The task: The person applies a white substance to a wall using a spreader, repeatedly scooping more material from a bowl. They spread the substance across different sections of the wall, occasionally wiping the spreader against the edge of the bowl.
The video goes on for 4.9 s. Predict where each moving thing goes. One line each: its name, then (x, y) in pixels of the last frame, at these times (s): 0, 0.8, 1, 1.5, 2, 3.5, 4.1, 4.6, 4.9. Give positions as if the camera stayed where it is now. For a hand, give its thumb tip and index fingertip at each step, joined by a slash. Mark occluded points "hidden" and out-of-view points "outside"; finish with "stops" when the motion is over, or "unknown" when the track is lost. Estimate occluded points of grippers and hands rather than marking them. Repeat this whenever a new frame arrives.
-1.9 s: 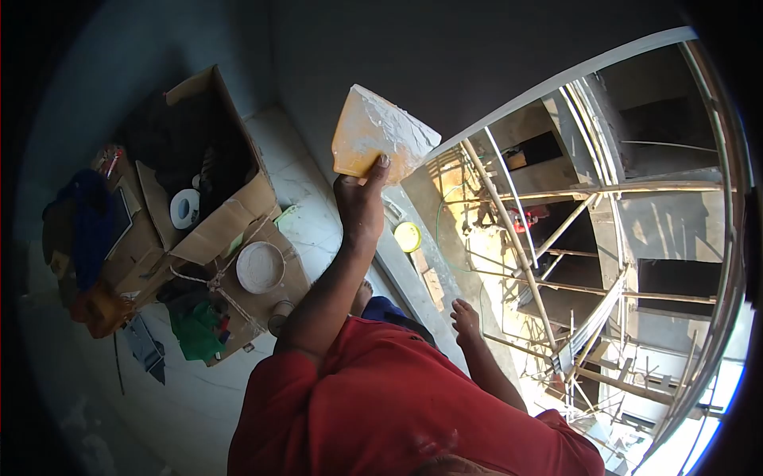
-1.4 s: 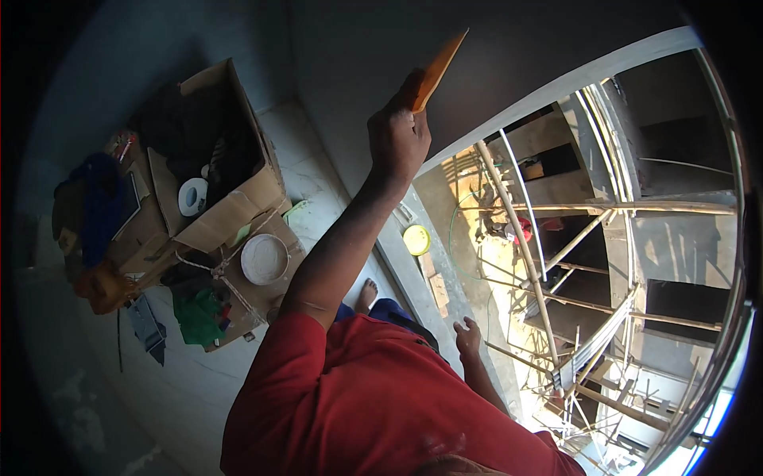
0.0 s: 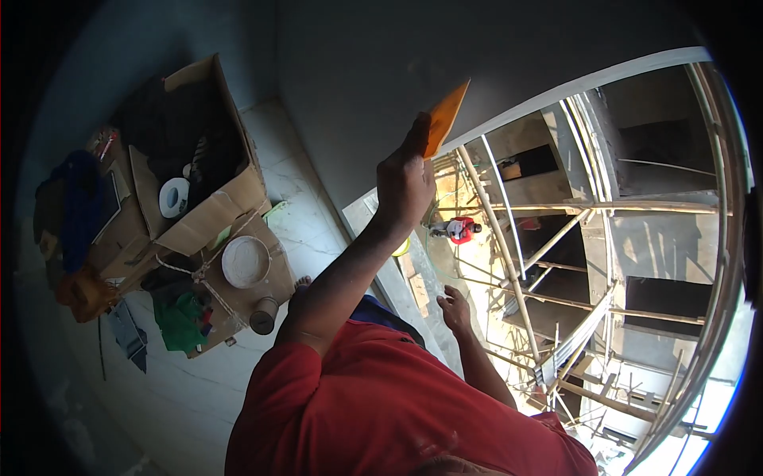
orange plastic spreader: (445, 119) (443, 132) (434, 176) (435, 159) (409, 68) (431, 138) (537, 101) (516, 32) (461, 120)
left hand: (424, 158)/(425, 118) (408, 139)/(432, 120) (407, 174)/(431, 161) (416, 159)/(435, 149) (372, 91)/(385, 64) (407, 138)/(428, 122) (498, 103)/(529, 86) (463, 38)/(500, 20) (434, 106)/(471, 97)
right hand: (439, 299)/(448, 288) (446, 308)/(452, 298) (440, 303)/(446, 293) (434, 318)/(442, 309) (436, 312)/(443, 301) (436, 316)/(441, 306) (434, 301)/(439, 292) (432, 298)/(437, 286) (429, 309)/(433, 299)

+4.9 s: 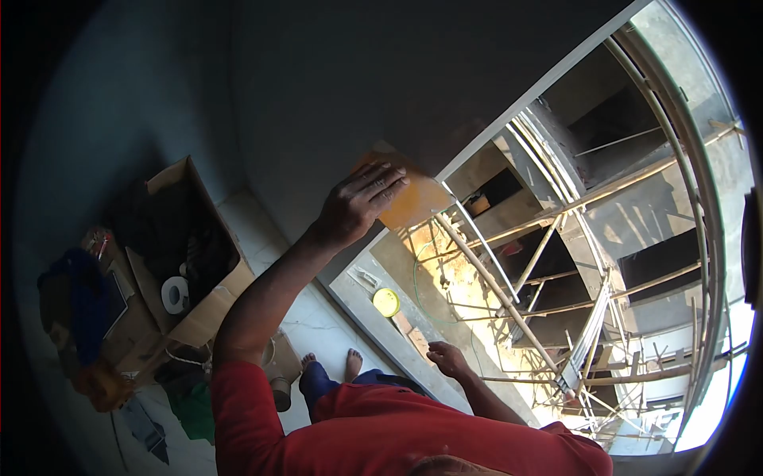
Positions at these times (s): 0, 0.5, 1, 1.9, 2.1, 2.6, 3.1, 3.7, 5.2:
orange plastic spreader: (405, 190) (431, 166) (459, 89) (490, 6) (468, 46) (462, 13) (341, 92) (466, 40) (441, 107)
left hand: (382, 185)/(408, 170) (406, 159)/(428, 141) (417, 97)/(448, 76) (427, 5)/outside (411, 35)/(463, 26) (400, 4)/outside (346, 109)/(343, 98) (428, 44)/(457, 25) (409, 108)/(441, 93)

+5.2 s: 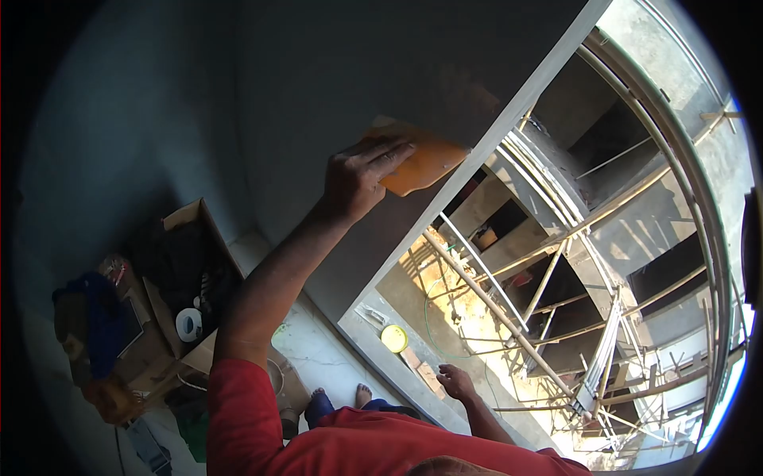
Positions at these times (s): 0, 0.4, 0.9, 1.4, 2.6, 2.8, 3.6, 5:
orange plastic spreader: (414, 157) (337, 38) (371, 51) (448, 193) (325, 302) (339, 171) (407, 281) (314, 355)
left hand: (387, 160)/(412, 144) (343, 59)/(334, 56) (368, 65)/(355, 63) (419, 183)/(444, 173) (327, 308)/(325, 302) (333, 194)/(330, 183) (394, 289)/(399, 278) (268, 386)/(273, 392)
right hand: (437, 377)/(440, 367) (431, 367)/(433, 356) (454, 389)/(456, 384) (437, 369)/(440, 358) (376, 377)/(372, 365) (388, 374)/(386, 362) (418, 375)/(416, 364) (323, 351)/(318, 347)

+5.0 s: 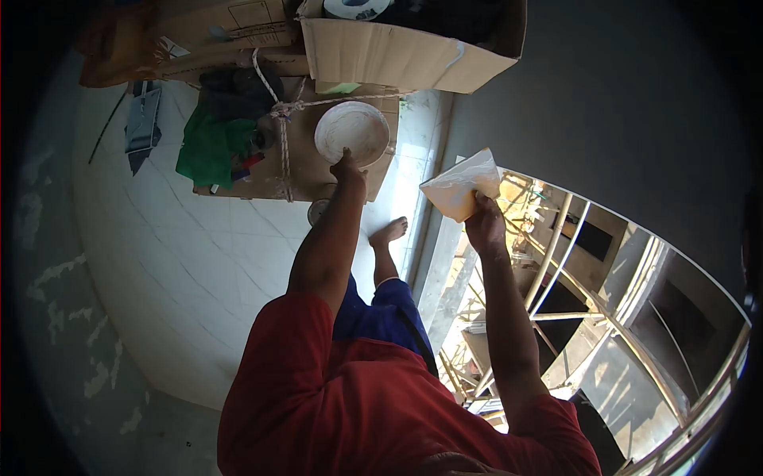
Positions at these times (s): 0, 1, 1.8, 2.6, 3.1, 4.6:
orange plastic spreader: (463, 184) (417, 215) (435, 222) (545, 269) (679, 351) hidden
round bowl of white putty: (352, 134) (422, 182) (448, 192) (361, 135) (364, 145) (401, 196)
left hand: (350, 148)/(344, 158) (394, 205)/(375, 167) (414, 199)/(399, 169) (331, 128)/(334, 135) (334, 136)/(340, 134) (354, 182)/(353, 182)
right hand: (480, 194)/(474, 181) (453, 235)/(437, 212) (460, 237)/(455, 216) (559, 284)/(554, 262) (684, 366)/(688, 341) unknown

